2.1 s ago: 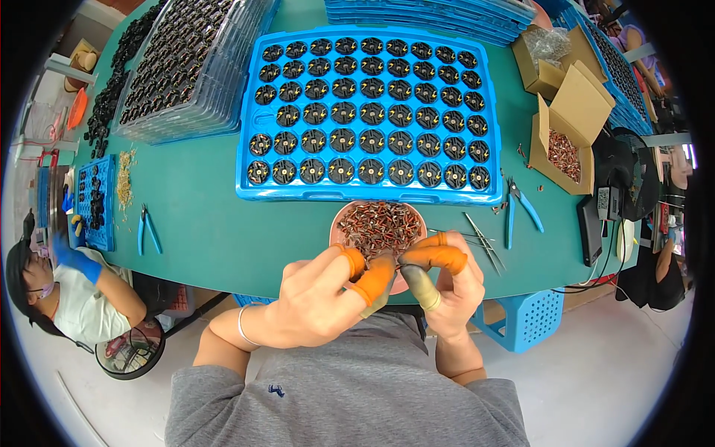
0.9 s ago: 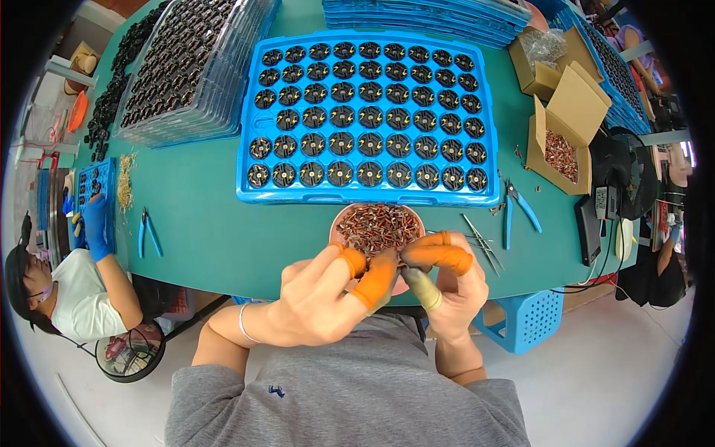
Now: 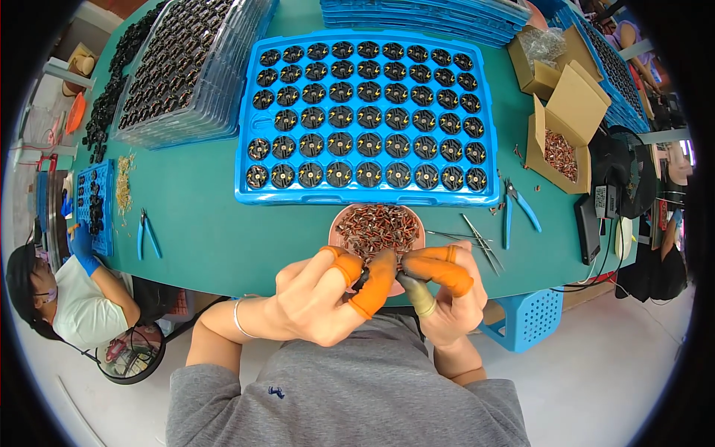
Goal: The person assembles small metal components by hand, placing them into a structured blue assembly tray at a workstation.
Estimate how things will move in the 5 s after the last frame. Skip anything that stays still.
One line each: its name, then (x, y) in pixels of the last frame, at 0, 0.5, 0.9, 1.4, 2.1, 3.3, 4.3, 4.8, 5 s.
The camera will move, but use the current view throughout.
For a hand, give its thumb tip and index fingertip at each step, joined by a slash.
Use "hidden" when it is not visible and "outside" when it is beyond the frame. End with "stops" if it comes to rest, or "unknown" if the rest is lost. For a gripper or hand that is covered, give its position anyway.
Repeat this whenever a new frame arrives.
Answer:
black round plastic disc with contacts: (361, 279) (361, 281) (358, 283) (361, 279) (366, 274) (371, 245) (377, 238) stops
small copper contact piece: (399, 268) (398, 269) (394, 269) (392, 268) (396, 261) (389, 255) (391, 247) (386, 251) (386, 252)
left hand: (365, 285)/(378, 257) (352, 289)/(381, 258) (370, 285)/(381, 261) (375, 278)/(379, 260) (380, 272)/(383, 264) (369, 274)/(371, 222) (374, 263)/(359, 215) (374, 269)/(373, 217) (374, 267)/(374, 215)
right hand: (393, 278)/(414, 262) (395, 281)/(410, 260) (394, 279)/(409, 258) (393, 278)/(409, 260) (393, 276)/(406, 251) (396, 264)/(405, 249) (395, 256)/(402, 238) (391, 258)/(397, 241) (390, 261)/(397, 243)

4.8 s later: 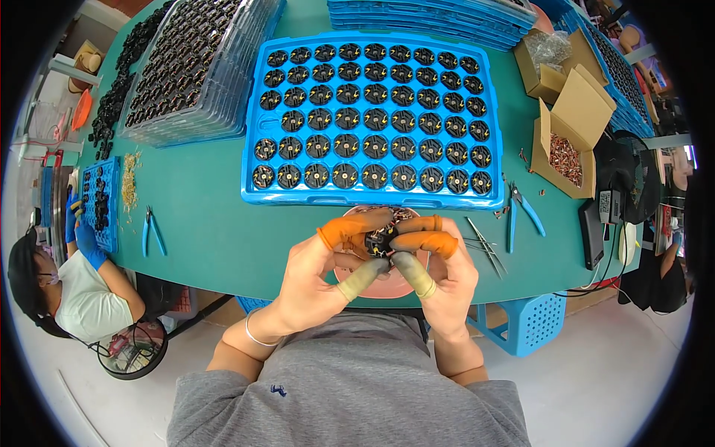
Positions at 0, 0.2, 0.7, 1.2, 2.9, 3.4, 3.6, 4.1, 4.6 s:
left hand: (377, 270)/(378, 219) (378, 268)/(378, 216) (373, 254)/(370, 214) (374, 257)/(365, 209) (379, 269)/(379, 225) (379, 267)/(381, 222) (381, 269)/(383, 223) (387, 269)/(384, 217) (370, 266)/(376, 218)
right hand: (394, 260)/(401, 243) (394, 262)/(401, 244) (395, 262)/(409, 244) (392, 262)/(412, 245) (398, 272)/(414, 247) (399, 271)/(414, 250) (398, 273)/(413, 250) (403, 267)/(417, 230) (400, 254)/(412, 217)

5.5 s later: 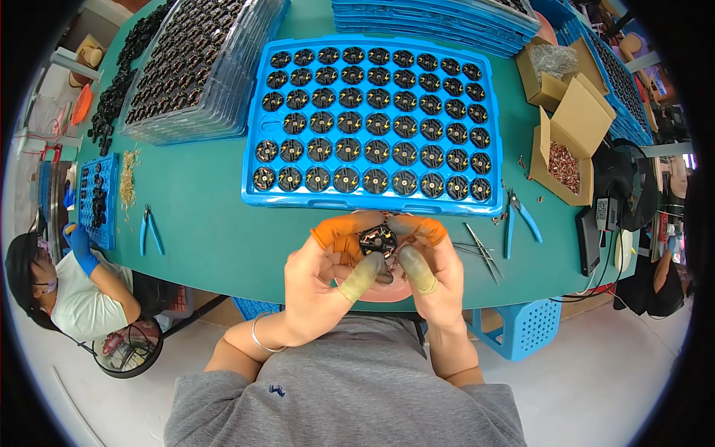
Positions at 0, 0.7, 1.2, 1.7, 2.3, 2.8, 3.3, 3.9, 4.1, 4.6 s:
black round plastic disc with contacts: (378, 241) (382, 244) (383, 246) (387, 255) (377, 249) (389, 266) (387, 271) stops
dark metal tweezers: (469, 247) (469, 247) (469, 247) (469, 247) (469, 247) (460, 250) (478, 242) (474, 311) (469, 324) (470, 331)
left hand: (374, 261)/(372, 217) (380, 263)/(376, 219) (379, 263)/(377, 223) (379, 272)/(386, 228) (379, 272)/(371, 230) (390, 268)/(398, 247) (393, 277)/(408, 263) stops
right hand: (400, 255)/(399, 216) (404, 252)/(402, 226) (399, 262)/(404, 232) (415, 270)/(409, 245) (385, 260)/(401, 230) (478, 259)/(482, 244) (472, 250)/(477, 236) (431, 315)/(440, 299) (415, 321)/(426, 303) (417, 316)/(436, 307)

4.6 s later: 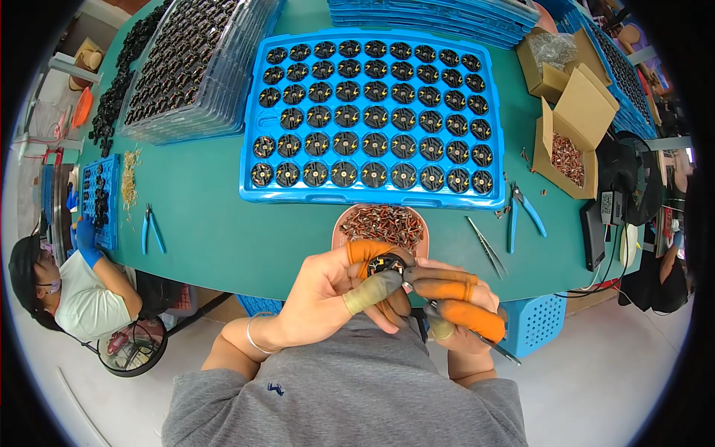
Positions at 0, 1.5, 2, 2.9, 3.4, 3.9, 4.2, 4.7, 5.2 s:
black round plastic disc with contacts: (387, 269) (374, 252) (358, 258) (268, 117) stops
dark metal tweezers: (469, 330) (502, 300) (486, 278) (465, 251) stops
left hand: (387, 277)/(405, 259) (381, 260)/(391, 250) (370, 266)/(374, 225) (273, 353)/(286, 338) outside (375, 227)/(346, 186) (352, 175)/(336, 164) (358, 203)/(348, 186) (273, 98)/(262, 91)
right hand: (416, 313)/(436, 305) (459, 300)/(470, 289) (423, 268)/(425, 240) (280, 125)/(280, 97) (292, 43)/(270, 66) (445, 86)/(357, 52) (462, 161)/(375, 62) (380, 193)/(419, 104) (402, 272)/(399, 257)

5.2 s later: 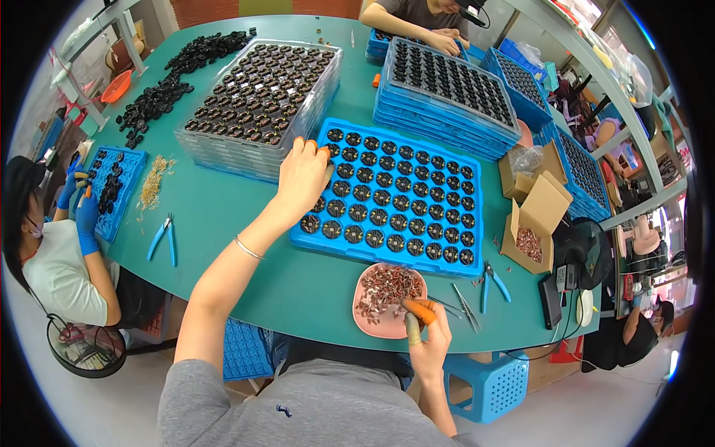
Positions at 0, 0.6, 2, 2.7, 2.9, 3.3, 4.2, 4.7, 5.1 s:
black round plastic disc with contacts: (330, 167) (330, 169) (378, 307) (378, 310) stops
left hand: (328, 168)/(322, 159) (320, 164)/(318, 160) (388, 311)/(387, 297) (387, 308)/(391, 299) (387, 309)/(390, 303) (385, 314)/(387, 313) (392, 307)/(393, 300) stops
right hand: (409, 315)/(409, 303) (421, 309)/(423, 296) (405, 308)/(408, 299) stops

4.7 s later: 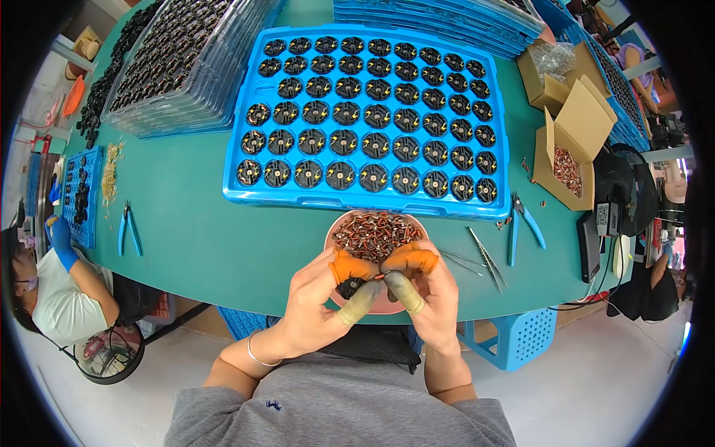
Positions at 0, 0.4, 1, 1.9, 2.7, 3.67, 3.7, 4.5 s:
black round plastic disc with contacts: (351, 286) (351, 289) (376, 271) (376, 270) (370, 260) (375, 267) (376, 268) (374, 262)
small copper contact piece: (380, 276) (384, 273) (403, 267) (385, 274) (380, 274) hidden hidden hidden
left hand: (372, 283)/(373, 272) (373, 282)/(374, 273) (381, 293)/(382, 253) (372, 292)/(372, 248) (367, 277)/(366, 239) (370, 278)/(372, 238) (371, 281)/(373, 240) (375, 280)/(367, 247)
right hand: (386, 278)/(389, 266) (387, 278)/(394, 263) (407, 269)/(412, 258) (389, 282)/(396, 268) stops

